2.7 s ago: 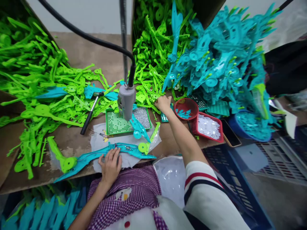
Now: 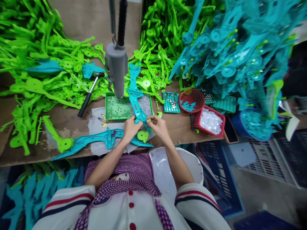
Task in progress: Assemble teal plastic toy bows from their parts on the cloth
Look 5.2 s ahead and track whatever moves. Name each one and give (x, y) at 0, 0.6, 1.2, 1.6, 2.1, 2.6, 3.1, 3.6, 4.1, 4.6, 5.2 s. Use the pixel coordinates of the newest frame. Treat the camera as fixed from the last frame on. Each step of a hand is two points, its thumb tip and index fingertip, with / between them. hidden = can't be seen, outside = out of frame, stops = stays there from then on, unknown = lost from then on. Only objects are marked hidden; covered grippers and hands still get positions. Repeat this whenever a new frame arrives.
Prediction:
teal bow cover shell: (135, 95) (135, 95) (144, 93) (161, 119) (171, 137) (135, 136) (109, 135) (107, 135) (109, 135) (106, 138) (109, 136)
left hand: (141, 122)/(140, 122) (141, 122)/(140, 122) (146, 128)/(145, 126) (136, 154)/(139, 151) (144, 171)/(145, 166) (116, 160)/(116, 152) (57, 156)/(49, 149) (61, 154)/(61, 147) (68, 152)/(63, 145) (83, 146)/(81, 135) (95, 141)/(97, 134)
right hand: (146, 120)/(146, 120) (144, 121)/(142, 121) (161, 114)/(161, 108) (186, 116)/(179, 104) (157, 148)/(143, 134) unknown

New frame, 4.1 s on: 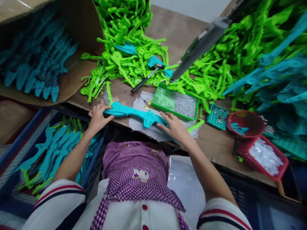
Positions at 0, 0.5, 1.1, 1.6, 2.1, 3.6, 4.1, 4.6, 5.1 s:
left hand: (112, 115)/(111, 108) (127, 115)/(130, 105) (134, 118)/(137, 112) (141, 120)/(144, 115) (141, 121)/(144, 116) (111, 117)/(109, 118) (114, 117)/(114, 116) (106, 117)/(106, 116) (137, 118)/(141, 111)
right hand: (157, 123)/(159, 111) (181, 142)/(180, 131) (153, 132)/(150, 123) (150, 133)/(147, 123) (151, 130)/(147, 121) (137, 120)/(136, 112) (126, 116)/(123, 107) (126, 118)/(123, 109) (152, 122)/(149, 115)

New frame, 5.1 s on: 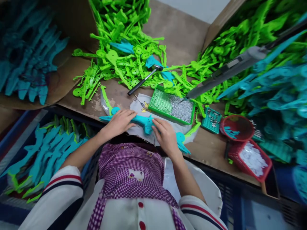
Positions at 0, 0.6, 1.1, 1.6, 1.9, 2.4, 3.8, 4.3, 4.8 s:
left hand: (134, 122)/(137, 114) (137, 121)/(141, 116) (142, 121)/(146, 118) (141, 122)/(145, 120) (142, 122)/(145, 121) (141, 123)/(145, 120) (141, 123)/(144, 120) (142, 122)/(144, 117) (141, 120)/(146, 115)
right hand: (149, 127)/(145, 119) (152, 133)/(149, 124) (152, 134)/(150, 124) (155, 132)/(152, 122) (157, 131)/(153, 122) (160, 130)/(153, 122) (158, 128)/(155, 121) (160, 126)/(155, 119) (160, 124)/(156, 117)

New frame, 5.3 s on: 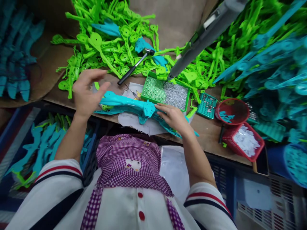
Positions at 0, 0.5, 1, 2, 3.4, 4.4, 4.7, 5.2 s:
lime green bow limb with round hub: (100, 95) (101, 92) (106, 91) (108, 88) stops
left hand: (112, 87)/(109, 79) (104, 109)/(103, 107) (102, 108)/(100, 107) (105, 112)/(105, 114) (131, 111)/(135, 104) (134, 113)/(139, 106) stops
right hand: (156, 112)/(151, 105) (156, 112)/(151, 104) (159, 113)/(155, 105) (153, 116)/(149, 110) (175, 131)/(174, 119) (149, 125)/(147, 114) (148, 125)/(146, 114) (145, 123)/(142, 113)

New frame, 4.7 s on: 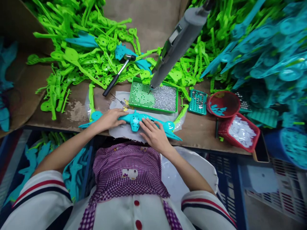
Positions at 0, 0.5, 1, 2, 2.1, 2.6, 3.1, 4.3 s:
right hand: (140, 133)/(136, 122) (136, 132)/(132, 122) (140, 134)/(137, 121) (139, 133)/(138, 121) (139, 133)/(138, 121) (139, 132)/(137, 119) (150, 120)/(150, 105) (142, 131)/(139, 118)

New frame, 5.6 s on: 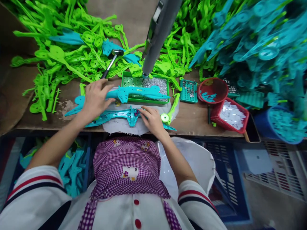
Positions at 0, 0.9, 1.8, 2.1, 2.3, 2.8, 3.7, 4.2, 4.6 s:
left hand: (117, 100)/(116, 93) (138, 122)/(140, 118) (138, 123)/(138, 118) (137, 123)/(138, 118) (137, 123)/(138, 118) (137, 123)/(138, 118) (138, 123)/(137, 117) (133, 122)/(134, 115) (145, 115)/(149, 113)
right hand: (140, 114)/(137, 110) (138, 117)/(135, 114) (154, 112)/(152, 111) (154, 114)/(152, 116) (154, 115)/(151, 115) (150, 116)/(151, 117) (157, 113)/(156, 113) (166, 112)/(164, 112) (155, 117)/(152, 116)

